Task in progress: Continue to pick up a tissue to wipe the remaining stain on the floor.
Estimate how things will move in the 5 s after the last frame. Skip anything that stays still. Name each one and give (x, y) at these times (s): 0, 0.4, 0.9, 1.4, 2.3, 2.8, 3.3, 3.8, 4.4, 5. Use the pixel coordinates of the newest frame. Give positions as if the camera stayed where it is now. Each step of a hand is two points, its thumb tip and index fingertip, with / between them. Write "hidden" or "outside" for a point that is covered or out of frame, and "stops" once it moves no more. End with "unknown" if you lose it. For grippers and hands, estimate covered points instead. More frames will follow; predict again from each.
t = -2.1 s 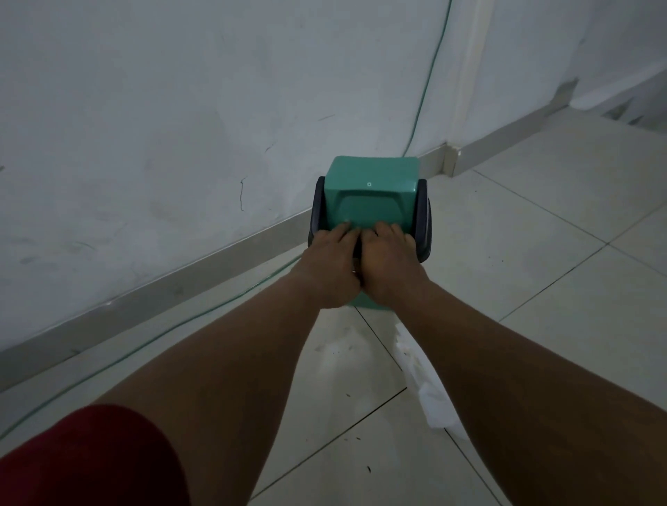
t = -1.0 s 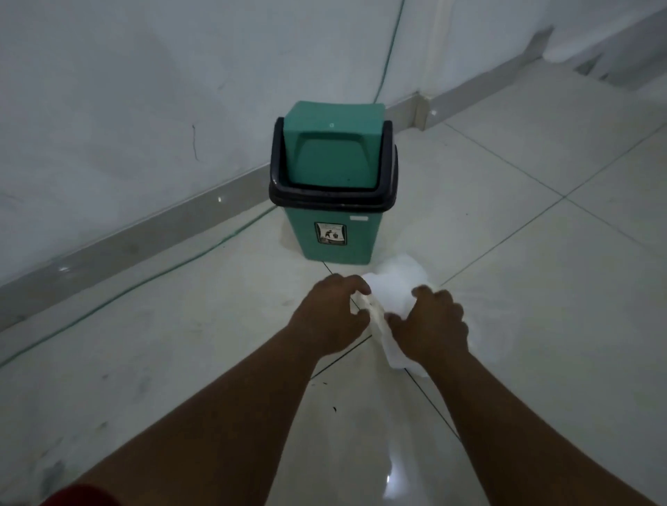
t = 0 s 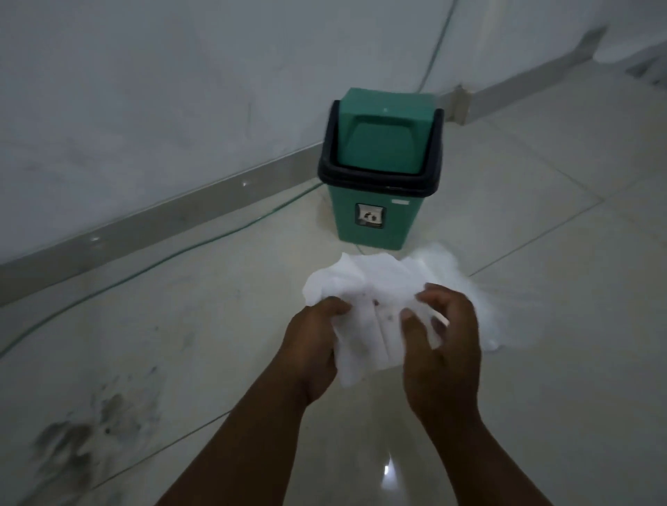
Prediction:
white tissue: (371, 311) (209, 402) (146, 499) outside outside outside outside stops
white tissue: hidden hidden hidden hidden hidden hidden hidden (427, 282) (432, 267) (316, 343)
left hand: (347, 303)/(357, 297) (147, 419)/(168, 394) outside outside outside outside outside/(201, 468) (314, 353)/(307, 314) (333, 340)/(333, 319) (285, 329)/(306, 346)
right hand: (408, 303)/(416, 290) (231, 373)/(241, 345) (184, 488)/(189, 478) outside/(222, 495) outside outside outside/(234, 441) (426, 313)/(461, 288) (444, 280)/(451, 281) (336, 325)/(321, 319)

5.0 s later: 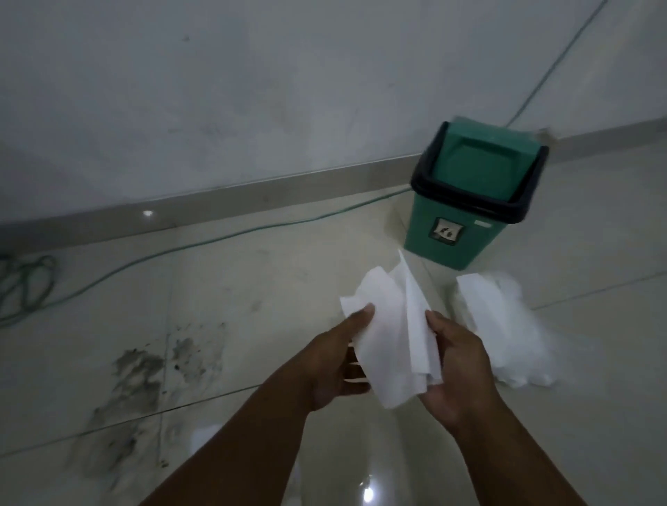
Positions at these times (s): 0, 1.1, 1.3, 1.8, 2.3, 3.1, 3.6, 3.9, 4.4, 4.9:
white tissue: (254, 495) (254, 495) (254, 495) (254, 495) (263, 474) (269, 469) (266, 459) (258, 450) (252, 421) (245, 385)
white tissue: (393, 330) (86, 482) (109, 461) (138, 472) (149, 466) (146, 470) (148, 472) (146, 469) (151, 452) (149, 428)
left hand: (376, 308)/(379, 331) outside (25, 503)/(28, 477) (88, 485)/(77, 461) (167, 458)/(149, 419) (175, 471)/(164, 428) (179, 479)/(144, 438) (178, 477)/(147, 435) (173, 450)/(153, 412) (176, 401)/(157, 368)
right hand: (422, 316)/(404, 309) (144, 496)/(140, 453) (141, 496)/(153, 451) (159, 481)/(171, 443) (170, 491)/(219, 429) (184, 502)/(225, 446) (198, 500)/(261, 461) (194, 476)/(248, 436) (186, 441)/(233, 401) (185, 396)/(225, 363)

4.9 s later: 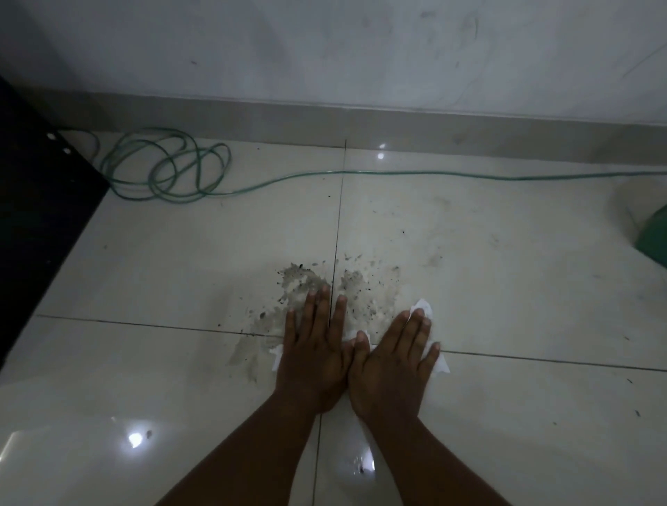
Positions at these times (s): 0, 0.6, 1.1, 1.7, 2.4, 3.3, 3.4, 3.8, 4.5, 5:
white tissue: (409, 344) (423, 325) (433, 306) (430, 290) (435, 278) (400, 257) (397, 255) (382, 246) (340, 259) (308, 269)
white tissue: (313, 354) (339, 308) (349, 294) (350, 290) hidden (341, 291) (341, 291) (341, 291) (291, 276) (290, 279)
left hand: (356, 337)/(338, 295) (382, 298)/(376, 260) (390, 282)/(388, 247) (389, 277)/(386, 242) (381, 264)/(369, 227) (300, 253)/(295, 235) (302, 255)/(296, 236) (290, 239)/(297, 235) (280, 250)/(291, 236) (276, 266)/(286, 253)
right hand: (366, 336)/(410, 315) (394, 301)/(440, 296) (407, 283)/(449, 278) (404, 269)/(441, 254) (401, 268)/(448, 270) (373, 259)/(408, 240) (377, 259)/(421, 249) (364, 244)/(393, 227) (286, 265)/(293, 238) (287, 276)/(317, 249)

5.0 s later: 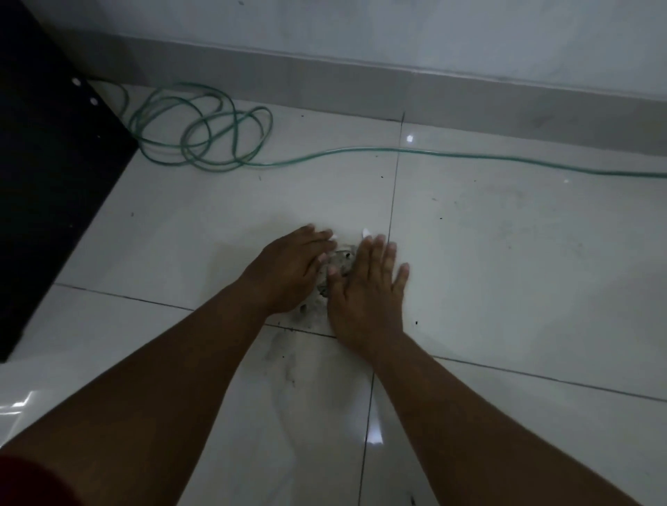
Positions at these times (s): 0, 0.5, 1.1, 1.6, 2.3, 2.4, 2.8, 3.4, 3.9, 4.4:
white tissue: (365, 261) (337, 313) (297, 389) (292, 425) (325, 474) (336, 493) outside outside outside outside
left hand: (323, 253)/(334, 239) (279, 311)/(294, 278) (278, 415)/(287, 372) (270, 453)/(270, 406) (316, 478)/(328, 461) (334, 498)/(346, 481) outside/(360, 481) outside/(363, 485) outside/(414, 498) outside/(417, 496)
right hand: (337, 267)/(372, 237) (284, 321)/(300, 274) (281, 433)/(291, 370) (287, 439)/(315, 382) (337, 488)/(332, 475) outside/(344, 490) outside/(421, 472) outside outside/(411, 490) outside

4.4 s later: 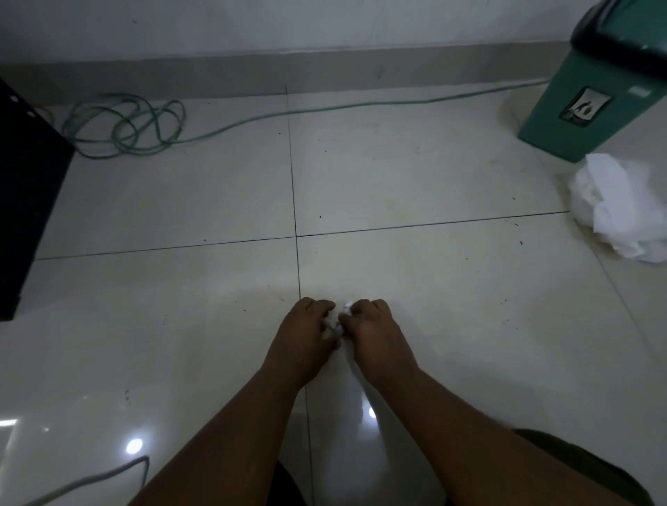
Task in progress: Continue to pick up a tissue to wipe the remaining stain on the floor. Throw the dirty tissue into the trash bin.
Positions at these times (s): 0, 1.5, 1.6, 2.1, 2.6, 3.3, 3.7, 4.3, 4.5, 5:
white tissue: (337, 321) (349, 337) (368, 338) (395, 306) hidden hidden hidden (297, 288) (325, 303) (394, 194)
left hand: (339, 336)/(332, 302) (288, 318)/(292, 297) (296, 322)/(303, 302) (341, 333)/(339, 300) (350, 341)/(346, 302) (370, 321)/(365, 287) (320, 287)/(328, 279) (299, 289)/(293, 284) (328, 300)/(322, 300) (395, 202)/(389, 201)
right hand: (346, 327)/(338, 313) (354, 354)/(341, 343) (378, 361)/(368, 359) (399, 317)/(389, 313) (440, 353)/(425, 348) (367, 300)/(357, 300) (324, 282)/(320, 280) (344, 275)/(343, 266) (352, 274)/(352, 266) (442, 217)/(444, 207)

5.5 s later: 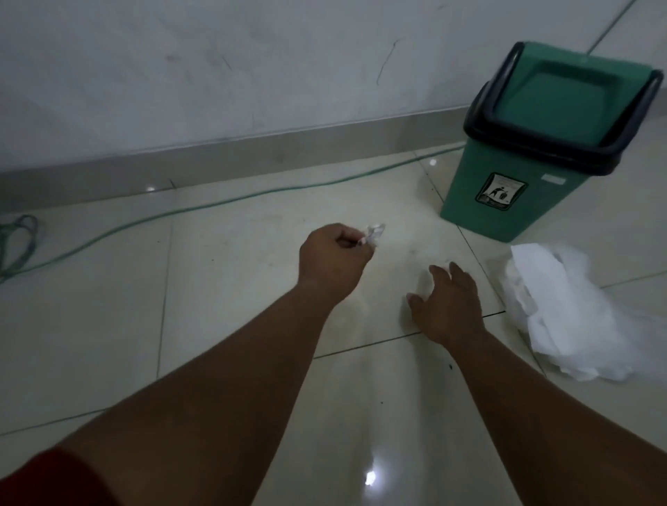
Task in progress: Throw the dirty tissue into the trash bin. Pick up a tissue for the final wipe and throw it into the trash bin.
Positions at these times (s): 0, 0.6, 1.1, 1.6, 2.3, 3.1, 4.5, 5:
green swing lid of trash bin: (571, 95) (571, 95) (582, 65) (564, 92) stops
white tissue: (371, 235) (532, 96) (555, 122) hidden hidden hidden hidden hidden
white tissue: hidden hidden hidden (570, 269) (595, 263) (454, 412) (450, 322) (444, 305)
left hand: (373, 245)/(365, 245) (527, 106)/(523, 104) (558, 109)/(553, 104) (544, 132)/(545, 108) (540, 280)/(535, 256) (402, 384)/(415, 370) (327, 281)/(310, 251) (328, 280)/(312, 250)
right hand: (410, 293)/(436, 267) (567, 134)/(582, 106) (566, 128)/(569, 120) (597, 168)/(626, 132) (630, 273)/(628, 270) (416, 432)/(429, 436) (428, 283)/(474, 280) (429, 280)/(469, 277)

